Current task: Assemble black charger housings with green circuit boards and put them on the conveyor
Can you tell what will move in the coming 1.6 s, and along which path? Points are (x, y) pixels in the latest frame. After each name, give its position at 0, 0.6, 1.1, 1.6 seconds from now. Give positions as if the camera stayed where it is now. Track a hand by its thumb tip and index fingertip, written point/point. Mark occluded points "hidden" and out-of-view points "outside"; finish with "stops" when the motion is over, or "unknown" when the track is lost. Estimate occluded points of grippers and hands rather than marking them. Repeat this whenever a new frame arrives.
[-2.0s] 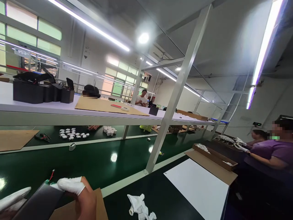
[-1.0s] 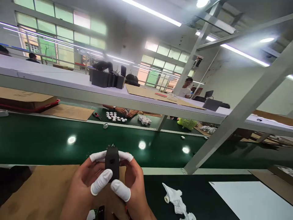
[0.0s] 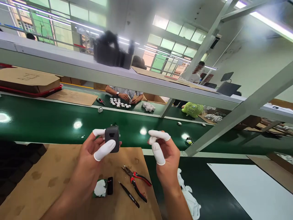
black charger housing with circuit board: (112, 139) (105, 139) (118, 149) (121, 153)
black tweezers: (130, 195) (128, 185) (157, 196) (155, 196)
left hand: (116, 139)/(110, 133) (110, 144)/(104, 133) (124, 158)/(113, 142) (128, 161)/(116, 146)
right hand: (149, 143)/(145, 137) (133, 182)/(132, 181) (148, 168)/(140, 166) (145, 170)/(133, 163)

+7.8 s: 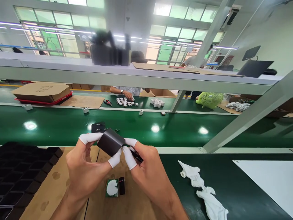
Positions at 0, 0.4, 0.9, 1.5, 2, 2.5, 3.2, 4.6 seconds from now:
black charger housing with circuit board: (110, 142) (109, 142) (113, 139) (117, 141) (117, 142) (113, 142) (114, 138) (90, 164)
black tweezers: (135, 154) (133, 153) (156, 155) (144, 160) (141, 156) (136, 154) (135, 150) (119, 164)
left hand: (113, 147)/(102, 137) (113, 147)/(103, 136) (118, 142)/(108, 131) (123, 150)/(111, 135) (124, 147)/(111, 138) (117, 146)/(101, 137) (118, 142)/(105, 134) (86, 175)/(93, 145)
right hand: (125, 150)/(119, 157) (124, 149)/(119, 157) (145, 148)/(135, 139) (135, 154)/(128, 157) (135, 152)/(128, 145) (126, 148)/(129, 161) (126, 146)/(118, 145) (125, 158)/(118, 153)

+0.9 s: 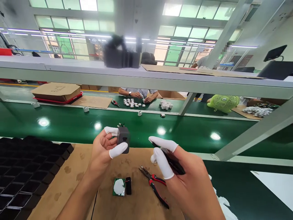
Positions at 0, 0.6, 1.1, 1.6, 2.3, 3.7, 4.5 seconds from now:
black charger housing with circuit board: (123, 139) (128, 142) (127, 143) (124, 142) (124, 138) (106, 161) outside
black tweezers: (168, 158) (155, 162) (152, 158) (147, 155) (146, 152) (126, 169) (126, 169)
left hand: (129, 143)/(118, 132) (133, 151)/(121, 135) (134, 148)/(122, 138) (127, 146)/(112, 136) (128, 143)/(116, 134) (105, 170)/(107, 144) outside
right hand: (156, 150)/(145, 141) (146, 155)/(138, 158) (145, 154)/(137, 146) (136, 149)/(139, 162) (136, 147)/(128, 145) (136, 158)/(129, 153) outside

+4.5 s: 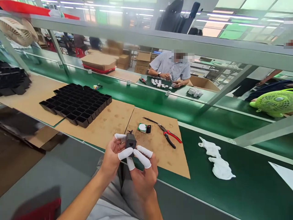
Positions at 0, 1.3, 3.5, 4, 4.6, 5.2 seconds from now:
black charger housing with circuit board: (130, 143) (133, 146) hidden (147, 134) (147, 132) (145, 131)
right hand: (132, 155)/(133, 150) (130, 151)/(133, 139) unknown

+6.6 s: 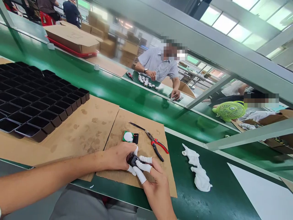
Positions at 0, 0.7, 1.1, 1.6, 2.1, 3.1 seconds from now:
left hand: (132, 171)/(129, 159) (132, 170)/(128, 157) (135, 171)/(130, 160) (139, 179)/(129, 162) (138, 177)/(129, 162) (135, 176)/(131, 163)
right hand: (136, 168)/(133, 163) (142, 172)/(135, 162) (145, 174)/(136, 165) (141, 171)/(137, 164) (141, 172)/(136, 168) (141, 174)/(137, 165)

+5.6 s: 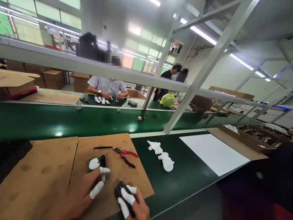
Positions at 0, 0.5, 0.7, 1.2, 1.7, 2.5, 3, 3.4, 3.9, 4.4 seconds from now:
black charger housing with circuit board: hidden (138, 186) (139, 187) (121, 192) (122, 190) (113, 192) (112, 191) (109, 188) (109, 191) (108, 199)
left hand: (101, 180)/(108, 171) (102, 179)/(105, 179) (102, 180)/(105, 178) (103, 181)/(105, 179) (102, 177)/(104, 176) (110, 200)/(113, 189) (110, 200)/(111, 191) (109, 192)/(110, 186) (109, 194)/(114, 185) (112, 191)/(115, 186)

